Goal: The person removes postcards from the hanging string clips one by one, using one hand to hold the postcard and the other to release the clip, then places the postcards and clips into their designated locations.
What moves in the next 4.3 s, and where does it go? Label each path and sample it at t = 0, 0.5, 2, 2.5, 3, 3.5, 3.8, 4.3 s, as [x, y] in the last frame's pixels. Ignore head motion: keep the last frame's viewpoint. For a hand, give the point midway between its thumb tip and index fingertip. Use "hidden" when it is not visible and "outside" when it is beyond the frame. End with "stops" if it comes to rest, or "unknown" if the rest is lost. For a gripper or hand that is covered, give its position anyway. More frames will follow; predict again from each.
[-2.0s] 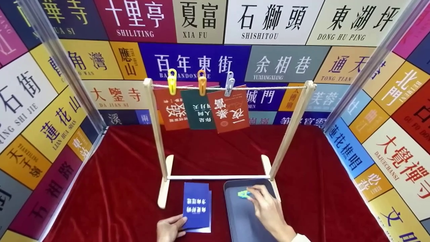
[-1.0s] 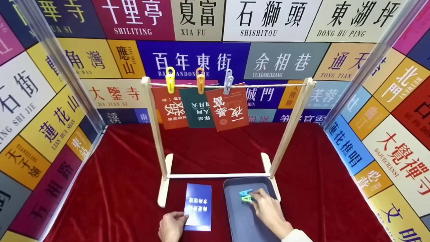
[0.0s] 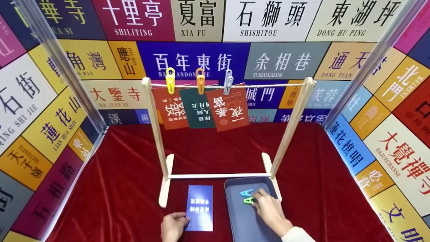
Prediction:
left hand: [192, 212] [192, 212] [195, 198] [201, 189] [205, 182] [205, 166] [205, 159] [209, 144]
right hand: [257, 197] [258, 198] [255, 192] [254, 184] [252, 175] [249, 162] [248, 157] [246, 141]

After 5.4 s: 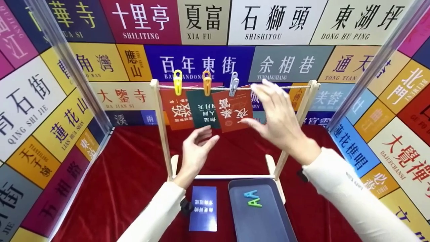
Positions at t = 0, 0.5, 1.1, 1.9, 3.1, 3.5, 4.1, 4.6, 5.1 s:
red postcard with four large white characters: [232, 109] [232, 109] [233, 109] [233, 112] [233, 115] [234, 118] [230, 125] [226, 131] [221, 138]
pale grey clothespin: [234, 83] [234, 83] [234, 83] [234, 84] [237, 83] [241, 80] [246, 82] [248, 89] [248, 105]
left hand: [219, 129] [220, 123] [225, 120] [228, 121] [228, 125] [227, 130] [224, 136] [218, 142] [212, 149]
right hand: [251, 102] [247, 87] [241, 76] [237, 70] [240, 70] [248, 67] [253, 73] [257, 84] [262, 101]

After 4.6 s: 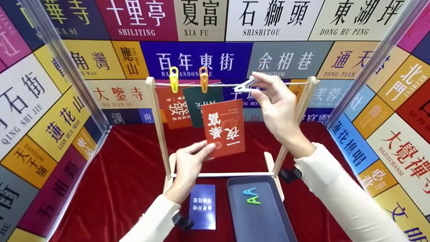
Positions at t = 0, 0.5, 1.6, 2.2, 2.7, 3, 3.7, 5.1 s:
red postcard with four large white characters: [224, 128] [219, 136] [208, 162] [209, 175] [210, 183] [211, 186] [206, 199] [201, 207]
pale grey clothespin: [246, 86] [246, 102] [246, 145] [243, 165] [250, 175] [250, 178] [251, 192] [253, 210]
left hand: [216, 140] [210, 147] [202, 172] [204, 184] [206, 193] [206, 195] [201, 206] [196, 210]
right hand: [256, 80] [260, 98] [259, 142] [255, 162] [260, 171] [261, 175] [262, 189] [263, 206]

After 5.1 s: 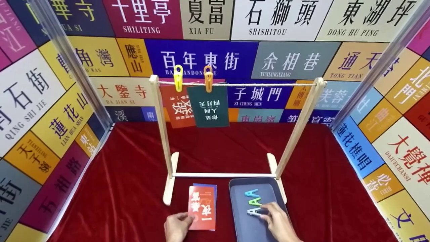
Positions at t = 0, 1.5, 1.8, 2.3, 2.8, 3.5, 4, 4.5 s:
left hand: [197, 210] [196, 211] [195, 209] [196, 205] [196, 198] [196, 187] [194, 172] [197, 155]
right hand: [265, 208] [268, 209] [265, 207] [261, 201] [255, 194] [254, 184] [250, 170] [248, 156]

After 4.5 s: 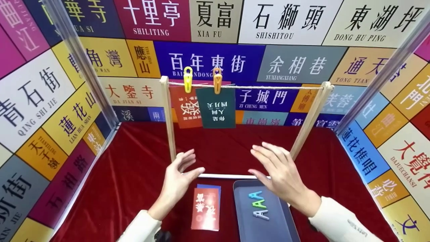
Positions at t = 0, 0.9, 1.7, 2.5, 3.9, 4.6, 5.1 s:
dark green postcard: [216, 108] [216, 108] [216, 108] [216, 107] [217, 110] [218, 114] [213, 118]
orange clothespin: [218, 80] [218, 80] [218, 80] [218, 80] [219, 83] [224, 73] [227, 74]
left hand: [203, 156] [203, 137] [205, 127] [210, 120] [208, 121] [209, 128] [204, 132]
right hand: [255, 157] [250, 132] [242, 97] [226, 74] [218, 70] [225, 58] [229, 64]

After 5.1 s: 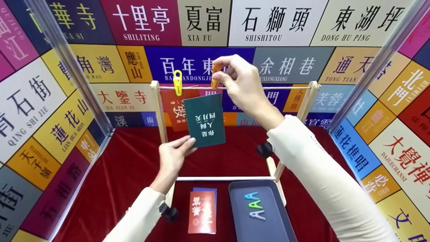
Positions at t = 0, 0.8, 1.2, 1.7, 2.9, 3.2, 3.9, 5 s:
dark green postcard: [205, 120] [201, 126] [199, 133] [199, 140] [200, 163] [202, 167] [201, 186] [203, 208]
orange clothespin: [216, 77] [216, 87] [222, 94] [224, 109] [232, 156] [231, 167] [235, 194] [249, 219]
left hand: [197, 135] [194, 142] [192, 148] [192, 156] [193, 178] [194, 182] [193, 199] [196, 215]
right hand: [217, 68] [224, 81] [233, 90] [237, 103] [244, 151] [243, 161] [244, 189] [258, 214]

